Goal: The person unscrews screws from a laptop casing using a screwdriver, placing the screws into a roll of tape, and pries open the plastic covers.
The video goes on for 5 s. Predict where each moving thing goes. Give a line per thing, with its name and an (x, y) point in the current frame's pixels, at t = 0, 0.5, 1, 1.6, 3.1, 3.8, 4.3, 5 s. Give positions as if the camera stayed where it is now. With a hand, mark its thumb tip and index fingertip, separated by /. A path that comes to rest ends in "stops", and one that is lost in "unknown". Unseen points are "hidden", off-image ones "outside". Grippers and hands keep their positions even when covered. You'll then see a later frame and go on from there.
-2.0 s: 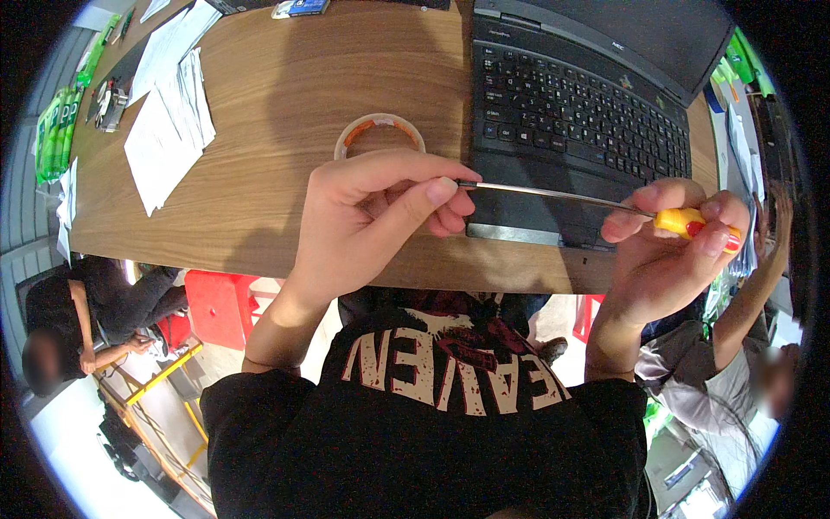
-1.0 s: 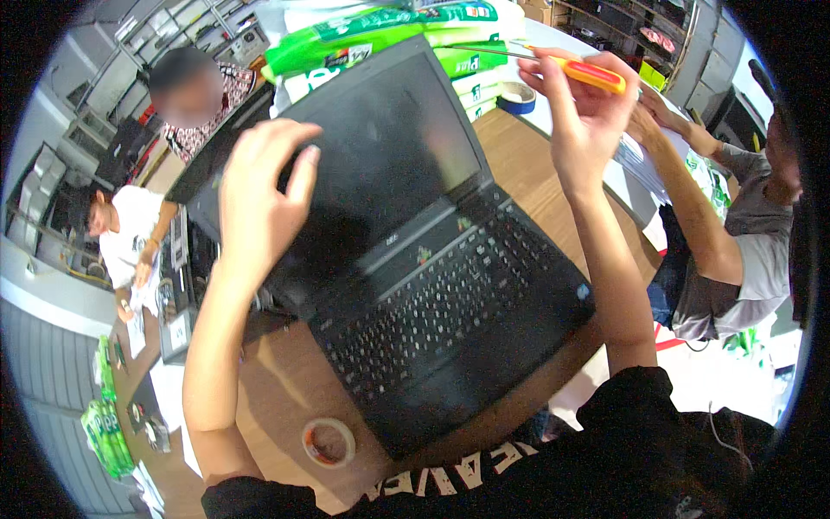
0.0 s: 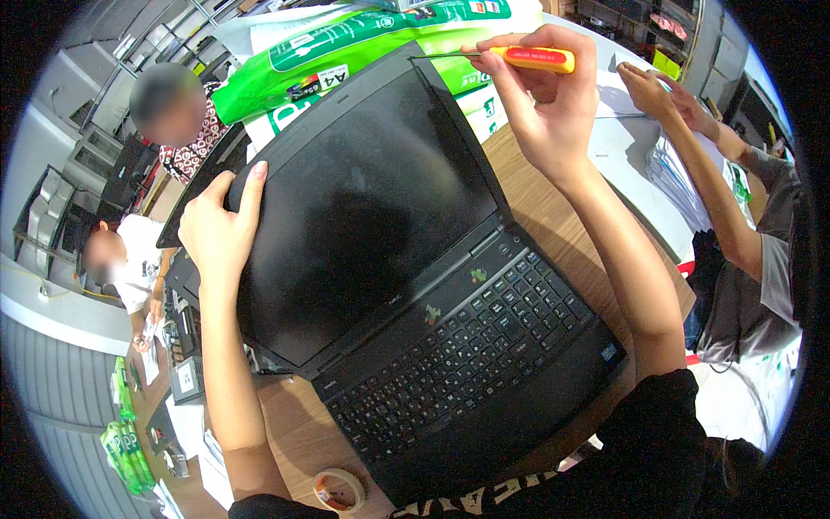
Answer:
yellow and red screwdriver: (499, 56) (493, 29) (490, 29) (488, 30) (513, 48) (498, 36) (477, 28) (463, 33)
black NEC laptop: (415, 305) (416, 306) (399, 326) (400, 328) (401, 321) (396, 317) (392, 320) (390, 319)
left hand: (262, 168)/(233, 185) (260, 168)/(228, 180) (353, 124)/(322, 97) (446, 56)/(449, 47) (401, 81)/(375, 57) (404, 77)/(378, 60) (405, 72)/(382, 66) (405, 72)/(380, 68)
right hand: (492, 63)/(526, 37) (486, 23)/(528, 18) outside/(513, 45) (499, 21)/(531, 20) (515, 34)/(542, 62) (502, 22)/(524, 38) (495, 40)/(490, 26) (506, 42)/(479, 32)

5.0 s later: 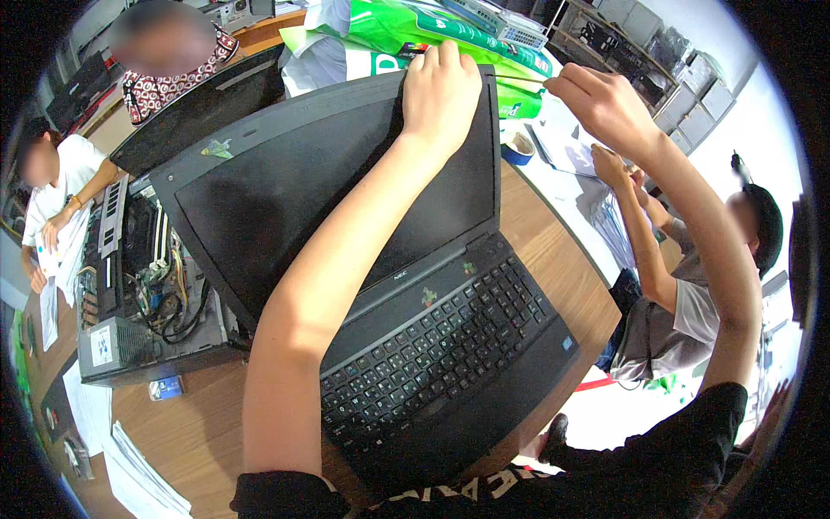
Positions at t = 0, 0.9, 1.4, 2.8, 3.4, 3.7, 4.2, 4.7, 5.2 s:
yellow and red screwdriver: (543, 82) (538, 76) (570, 80) (538, 66) (526, 87) (544, 74) (556, 70) (536, 125) (621, 312)
black NEC laptop: (405, 292) (404, 291) (424, 288) (481, 287) (472, 291) (479, 290) (401, 290) (411, 294) (458, 326)
left hand: (471, 83)/(457, 70) (463, 84)/(452, 68) (517, 79)/(515, 76) (517, 71)/(516, 69) (494, 83)/(510, 83) (472, 44)/(486, 33) (260, 128)/(242, 105) (275, 132)/(247, 107) (324, 167)/(265, 116)
right hand: (568, 102)/(557, 87) (548, 73)/(541, 73) (566, 83)/(554, 61) (575, 72)/(586, 73) (553, 127)/(560, 125) (558, 71)/(562, 61) (560, 69)/(559, 81) (555, 127)/(542, 150) (633, 334)/(601, 331)

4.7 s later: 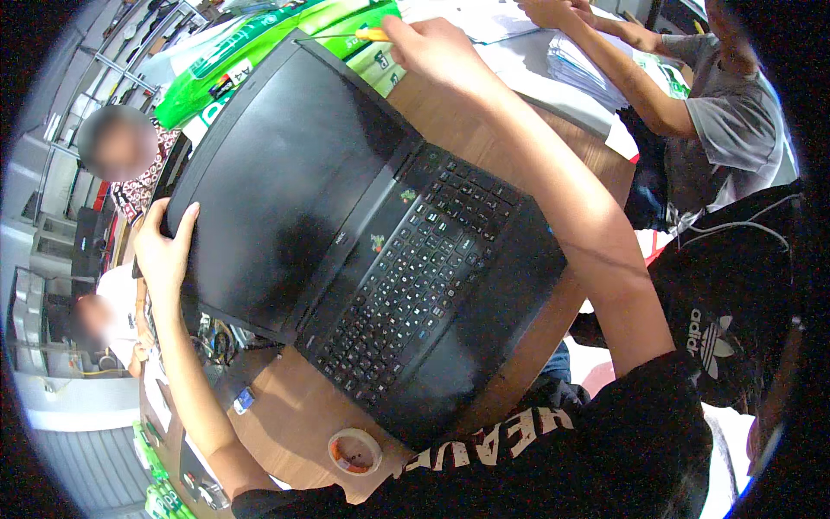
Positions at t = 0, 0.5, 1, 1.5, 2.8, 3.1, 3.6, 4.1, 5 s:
yellow and red screwdriver: (370, 35) (590, 172) (642, 274) (627, 257) (629, 432) (587, 197) (680, 178) outside outside
black NEC laptop: (363, 247) (369, 270) (432, 292) (431, 312) (414, 369) (419, 360) (393, 425) (297, 239) (295, 184)
left hand: (191, 204)/(170, 200) (192, 228)/(154, 225) (457, 400)/(449, 385) (442, 435)/(442, 425) (448, 455)/(442, 453) (436, 447)/(397, 433) (332, 465)/(283, 455) (179, 320)/(166, 301) (160, 245)/(169, 256)
right hand: (382, 24)/(405, 47) (622, 197)/(577, 205) (654, 301)/(626, 305) (637, 282)/(615, 269) (628, 399)/(603, 381) (576, 212)/(579, 192) (640, 187)/(636, 149) outside outside

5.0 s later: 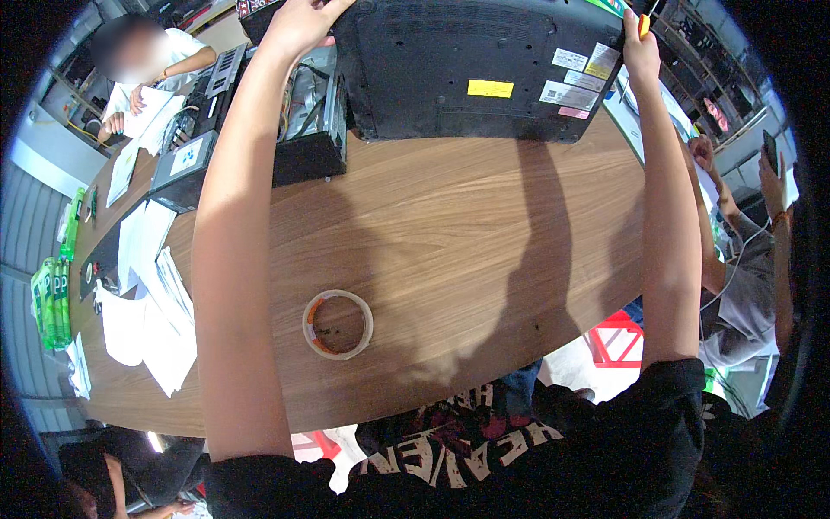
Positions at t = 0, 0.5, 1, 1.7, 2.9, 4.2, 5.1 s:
yellow and red screwdriver: (643, 26) (641, 26) (645, 33) (644, 78) (637, 51) (718, 271) hidden
black NEC laptop: (480, 65) (470, 70) (473, 68) (483, 74) (576, 264) (494, 257) (515, 250)
left hand: outside/(340, 10) outside/(338, 8) outside outside (511, 491)/(503, 333) (578, 346)/(585, 335) (431, 320)/(399, 267)
right hand: (627, 13)/(633, 32) (622, 10)/(628, 33) (635, 18)/(637, 29) (668, 40)/(626, 41) outside (717, 264)/(710, 264) (647, 291)/(646, 282)

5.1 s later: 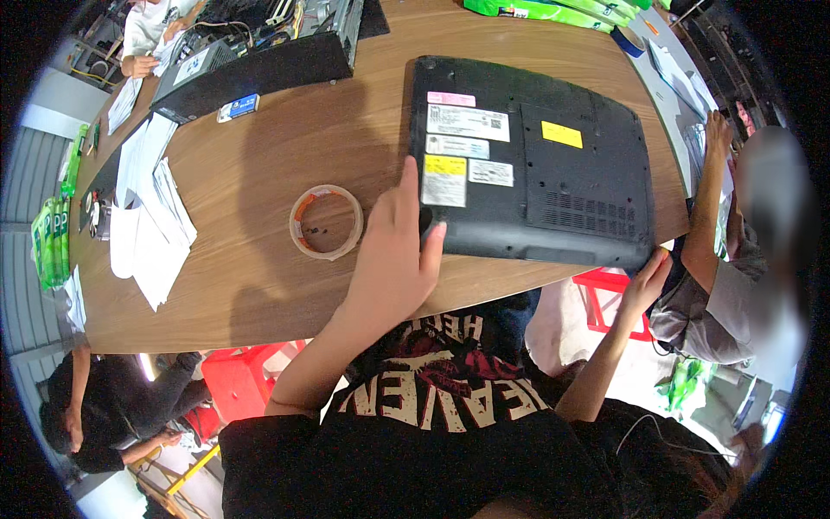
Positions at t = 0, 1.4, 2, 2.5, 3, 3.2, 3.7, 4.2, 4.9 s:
yellow and red screwdriver: hidden (657, 208) (642, 198) (653, 199) (514, 291) (376, 271) (383, 267) (398, 263) (563, 321)
black NEC laptop: (534, 162) (515, 173) (487, 174) (471, 179) stops
roll of clear tape with orange core: (326, 222) (326, 222) (326, 222) (324, 262) stops
small black screw: hidden hidden hidden hidden hidden hidden (311, 276) (319, 289) (414, 314)
left hand: (436, 224)/(408, 161) (394, 178)/(378, 148) (335, 249)/(315, 166) (344, 297)/(308, 218) (325, 311)/(275, 246) (326, 311)/(282, 250) (274, 285)/(248, 263) (241, 297)/(235, 296) (391, 321)/(403, 312)
right hand: (660, 253)/(659, 246) (657, 209)/(658, 208) (642, 201)/(641, 197) (647, 203)/(651, 190) (558, 302)/(563, 259) (378, 274)/(399, 252) (385, 266)/(396, 249) (404, 248)/(425, 225) (629, 320)/(612, 302)

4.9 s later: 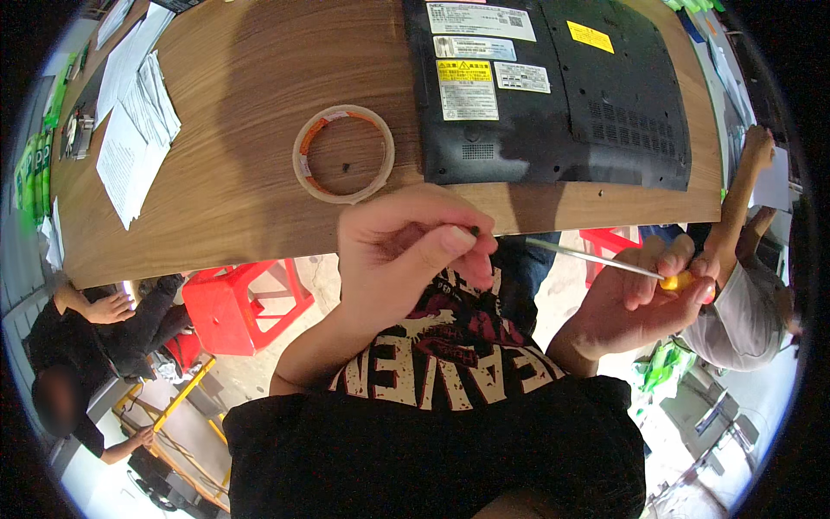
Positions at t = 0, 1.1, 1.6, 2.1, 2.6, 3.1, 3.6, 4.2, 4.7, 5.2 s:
yellow and red screwdriver: (642, 272) (623, 255) (635, 229) (567, 200) (538, 198) (530, 198) (512, 190) (525, 153) (489, 121) (452, 125)
small black screw: (475, 231) (487, 236) (498, 192) (426, 172) (407, 164) (402, 164) (391, 163) hidden hidden hidden
left hand: (456, 234)/(477, 223) (471, 234)/(475, 241) (389, 205)/(412, 201) (236, 181)/(242, 178) (240, 182)/(246, 179) (241, 180)/(246, 180) (241, 181)/(246, 179) (297, 176)/(295, 166) (474, 161)/(480, 133) (437, 161)/(442, 136)
right hand: (711, 288)/(697, 263) (668, 284)/(678, 245) (673, 243)/(680, 224) (580, 210)/(628, 189) (544, 217)/(599, 200) (524, 212)/(599, 206) (505, 190)/(581, 180) (468, 151)/(539, 127) (530, 148)/(519, 70) (418, 169)/(439, 90)

